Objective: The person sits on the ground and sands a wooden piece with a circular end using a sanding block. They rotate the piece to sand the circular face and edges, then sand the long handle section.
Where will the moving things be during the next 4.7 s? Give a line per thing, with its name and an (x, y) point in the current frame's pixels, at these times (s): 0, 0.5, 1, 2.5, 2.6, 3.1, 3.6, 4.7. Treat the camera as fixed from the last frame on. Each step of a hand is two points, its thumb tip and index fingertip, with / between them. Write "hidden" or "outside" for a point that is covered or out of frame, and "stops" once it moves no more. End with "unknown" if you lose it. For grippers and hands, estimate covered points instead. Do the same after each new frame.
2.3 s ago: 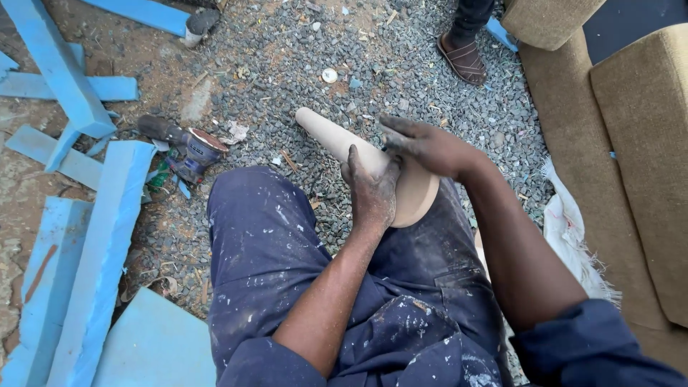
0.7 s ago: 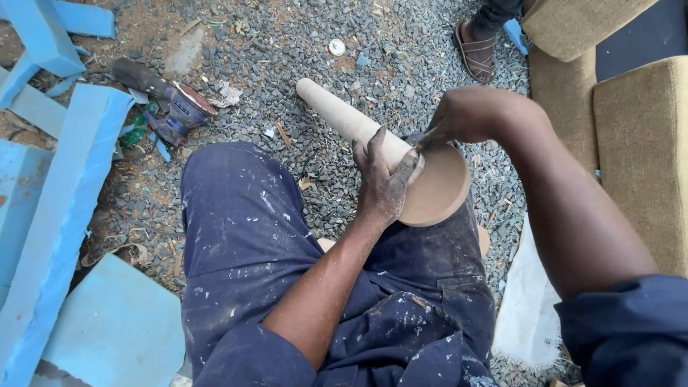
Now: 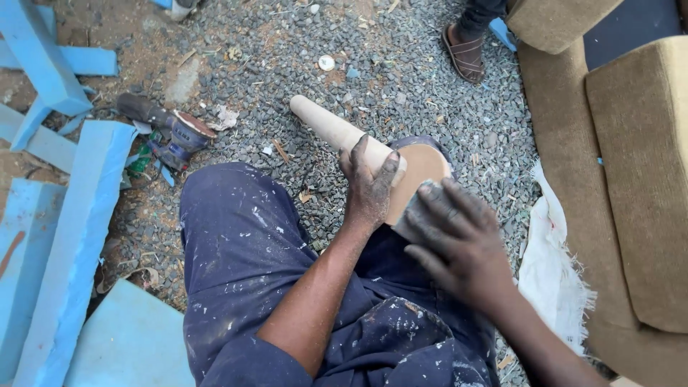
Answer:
wooden piece with round disc end: (365, 148) (372, 157) (383, 161) (362, 147) (359, 146) (359, 149) (357, 153) (351, 147)
folded grey sandpaper pad: (414, 218) (441, 176) (437, 217) (439, 195) (430, 206) (404, 226) (412, 145) (421, 150)
left hand: (395, 154)/(368, 137) (403, 166)/(360, 145) (431, 203)/(418, 168) (416, 167)/(422, 156) (416, 166)/(421, 156) (406, 160)/(416, 160) (401, 166)/(405, 147) (399, 155)/(387, 146)
right hand: (406, 250)/(409, 223) (423, 179)/(455, 145) (436, 207)/(444, 177) (427, 207)/(442, 172) (416, 220)/(436, 185) (394, 264)/(389, 237) (422, 154)/(408, 133) (427, 165)/(418, 146)

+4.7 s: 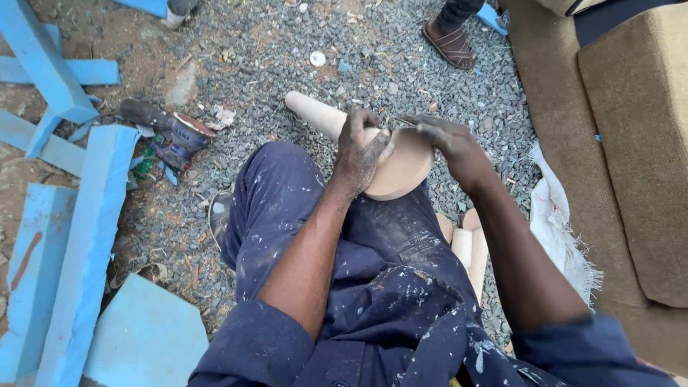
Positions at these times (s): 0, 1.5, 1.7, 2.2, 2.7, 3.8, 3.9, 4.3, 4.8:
folded grey sandpaper pad: (409, 123) (424, 142) (377, 199) (372, 202) (369, 205) (413, 176) (396, 189) (405, 175) (390, 178)
left hand: (389, 131)/(377, 124) (390, 134)/(377, 124) (389, 135)/(379, 127) (390, 134)/(387, 134) stops
right hand: (415, 136)/(406, 120) (423, 158)/(422, 129) (374, 228)/(367, 206) (383, 248)/(365, 223) (375, 240)/(362, 215) (393, 197)/(423, 152) (379, 214)/(394, 175) (412, 211)/(406, 178) (393, 224)/(386, 183)

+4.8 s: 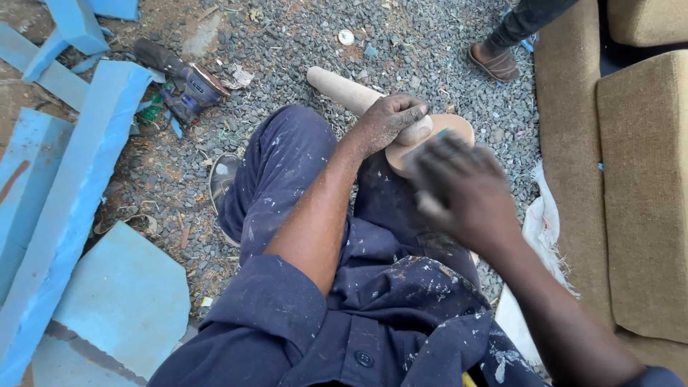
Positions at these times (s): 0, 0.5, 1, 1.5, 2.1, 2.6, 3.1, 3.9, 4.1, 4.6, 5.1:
wooden piece with round disc end: (368, 102) (372, 95) (373, 96) (412, 112) (409, 110) (403, 106) (402, 109) (411, 106) (417, 103) (418, 101) (432, 92)
folded grey sandpaper pad: (427, 154) (461, 116) (468, 142) (470, 154) (419, 154) (421, 159) (444, 161) (401, 144) (365, 118) (370, 135) (367, 104)
left hand: (424, 108)/(427, 113) (435, 105)/(414, 93) (431, 105)/(415, 98) (475, 166)/(471, 128) (443, 170)/(390, 144) (433, 193)/(404, 137) (438, 189)/(431, 140) (425, 170)/(400, 122) (388, 138)/(376, 124) (369, 126)/(385, 122) (377, 110)/(373, 104)
right hand: (421, 200)/(420, 159) (461, 132)/(459, 108) (454, 164)/(472, 125) (460, 150)/(460, 124) (480, 121)/(476, 100) (461, 130)/(450, 119) (458, 138)/(446, 122) (462, 131)/(444, 120) (455, 119)/(436, 117) (447, 107)/(430, 110) (460, 104)/(434, 117)

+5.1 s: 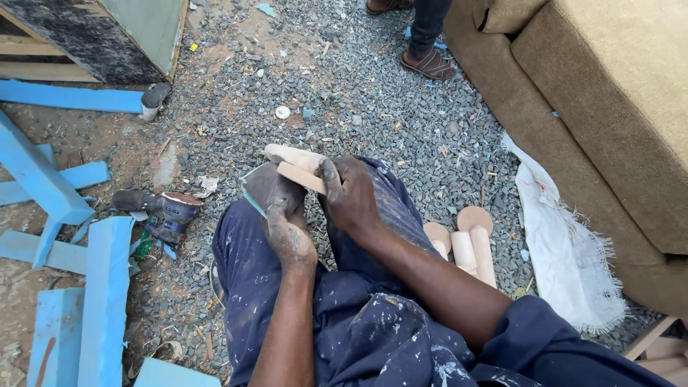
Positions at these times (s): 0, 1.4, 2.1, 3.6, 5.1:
wooden piece with round disc end: (303, 162) (241, 196) (242, 300) (231, 305) (238, 303)
folded grey sandpaper pad: (269, 188) (297, 164) (303, 182) (389, 173) (367, 175)
left hand: (277, 190)/(276, 184) (287, 167)/(296, 183) (289, 183)/(303, 204) (335, 199)/(335, 203) (323, 191)/(332, 189)
right hand: (328, 162)/(320, 177) (427, 144)/(414, 139) (389, 147)/(386, 148) (375, 201)/(405, 160) (365, 201)/(376, 161)

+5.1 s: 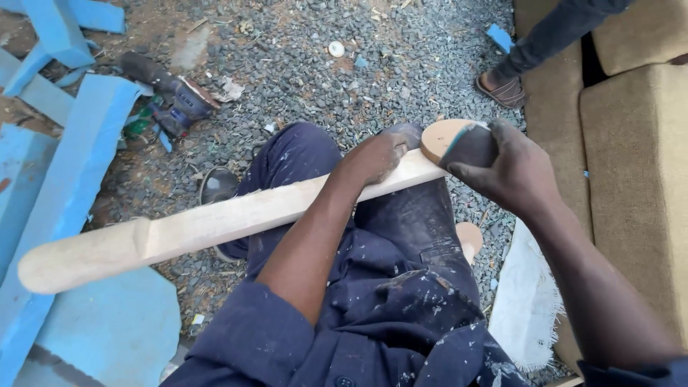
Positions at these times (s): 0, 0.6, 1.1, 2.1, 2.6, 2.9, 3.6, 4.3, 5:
wooden piece with round disc end: (269, 206) (270, 209) (275, 203) (280, 200) (272, 203) (275, 205) (291, 206) (295, 211) (303, 206)
folded grey sandpaper pad: (471, 147) (514, 145) (446, 152) (466, 123) (462, 129) (451, 152) (478, 169) (497, 178) (499, 175)
left hand: (405, 143)/(410, 146) (411, 146)/(409, 149) (411, 150)/(402, 153) (401, 142)/(395, 140) (398, 143)/(392, 143) (412, 156)/(404, 157) (441, 190)/(424, 159) (444, 191)/(434, 163) (421, 125)/(420, 126)
right hand: (457, 170)/(486, 139) (491, 162)/(533, 137) (449, 151)/(447, 131) (463, 122)/(476, 101) (451, 125)/(461, 104) (450, 157)/(457, 132) (468, 178)/(482, 148) (474, 167)/(513, 139) (486, 161)/(528, 136)

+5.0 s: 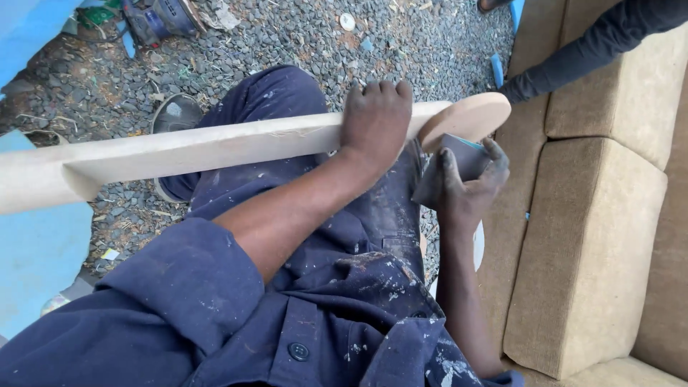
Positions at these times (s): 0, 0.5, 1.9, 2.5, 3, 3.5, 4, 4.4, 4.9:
wooden piece with round disc end: (247, 143) (245, 137) (242, 137) (239, 135) (233, 134) (221, 135) (219, 132) (228, 125) (228, 129)
folded grey sandpaper pad: (451, 169) (492, 159) (461, 163) (478, 158) (452, 165) (474, 163) (461, 168) (500, 177) (479, 157)
left hand: (394, 97)/(393, 97) (393, 120)/(388, 116) (396, 123)/(389, 111) (398, 126)/(389, 110) (397, 124)/(390, 108) (393, 124)/(387, 109) (392, 126)/(383, 113) (388, 119)/(386, 106) (387, 118)/(386, 108)
right hand: (444, 151)/(488, 138) (488, 121)/(533, 127) (470, 123)/(498, 133) (468, 125)/(504, 124) (441, 133)/(473, 131) (473, 131)/(512, 136) (451, 137)/(486, 134) (504, 146)/(536, 162) (482, 123)/(512, 135)

